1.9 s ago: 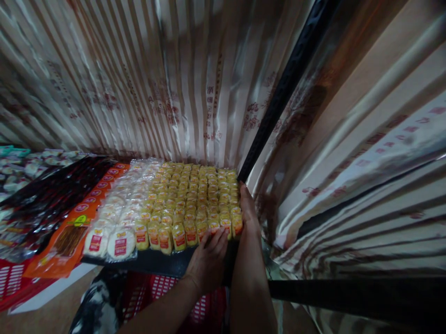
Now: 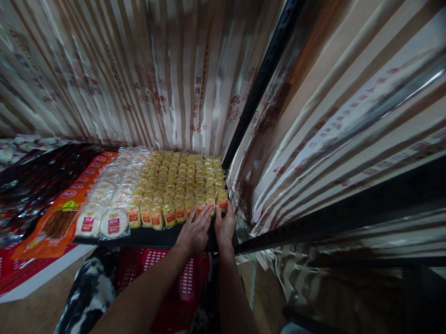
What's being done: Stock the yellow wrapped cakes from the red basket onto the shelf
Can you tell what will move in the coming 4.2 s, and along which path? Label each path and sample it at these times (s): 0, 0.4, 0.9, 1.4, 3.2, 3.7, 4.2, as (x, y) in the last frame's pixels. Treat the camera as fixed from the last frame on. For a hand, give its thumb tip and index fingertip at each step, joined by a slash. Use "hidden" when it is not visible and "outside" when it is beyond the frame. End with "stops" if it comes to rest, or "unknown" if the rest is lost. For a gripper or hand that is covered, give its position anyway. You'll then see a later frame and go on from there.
right hand: (219, 206)/(226, 199) (223, 207)/(226, 199) (224, 207)/(224, 199) (226, 208)/(228, 201) (226, 172)/(218, 172) unknown

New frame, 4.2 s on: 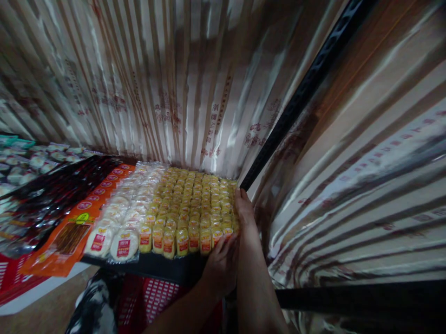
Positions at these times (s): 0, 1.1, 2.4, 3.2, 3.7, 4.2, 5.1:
left hand: (242, 262)/(249, 245) (242, 265)/(247, 245) (241, 294)/(249, 276) (192, 328)/(202, 294) (122, 274)/(136, 251) (88, 225)/(97, 214) (102, 197)/(111, 192)
right hand: (238, 188)/(237, 189) (227, 193)/(229, 186) (246, 267)/(241, 248) (194, 310)/(193, 273) (168, 290)/(173, 263) (147, 262)/(155, 246) (115, 188)/(120, 181)

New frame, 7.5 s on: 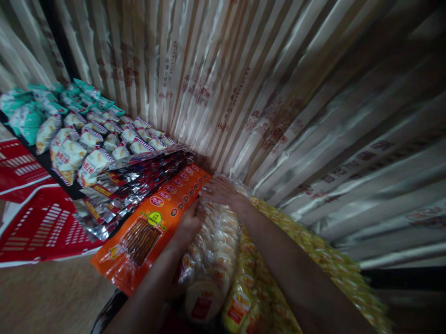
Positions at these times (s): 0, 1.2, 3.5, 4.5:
row of white round wrapped cakes: (201, 237) (196, 240) (194, 235) (195, 226)
row of white round wrapped cakes: hidden (218, 247) (222, 240) (224, 235)
left hand: (202, 210)/(199, 199) (203, 211)/(201, 200) (199, 217)/(200, 209) (194, 218)/(199, 210)

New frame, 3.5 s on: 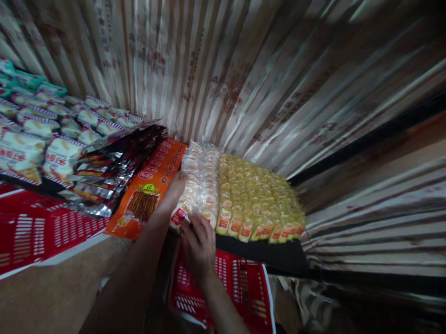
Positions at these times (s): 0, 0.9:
right hand: (187, 234)/(182, 223) (183, 226)/(172, 220)

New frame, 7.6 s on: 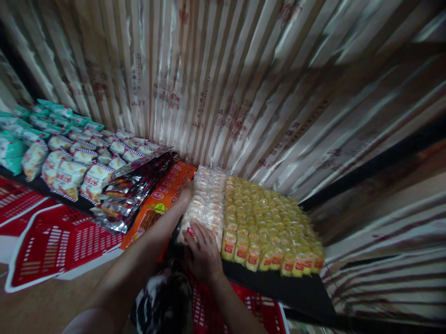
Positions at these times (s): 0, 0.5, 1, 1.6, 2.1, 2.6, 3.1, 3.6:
right hand: (189, 248)/(184, 233) (187, 248)/(184, 234) (187, 249)/(184, 234) (187, 250)/(185, 235) (189, 253)/(187, 233) (200, 253)/(194, 232) (209, 272)/(205, 253) (205, 254)/(213, 236)

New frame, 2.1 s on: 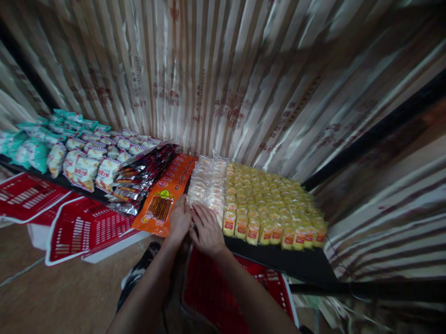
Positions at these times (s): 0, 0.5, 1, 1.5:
left hand: (186, 203)/(186, 193) (190, 210)/(187, 197) (194, 213)/(190, 196) (194, 213)/(190, 197)
right hand: (192, 228)/(190, 212) (202, 227)/(196, 210) (212, 245)/(207, 228) (207, 229)/(214, 214)

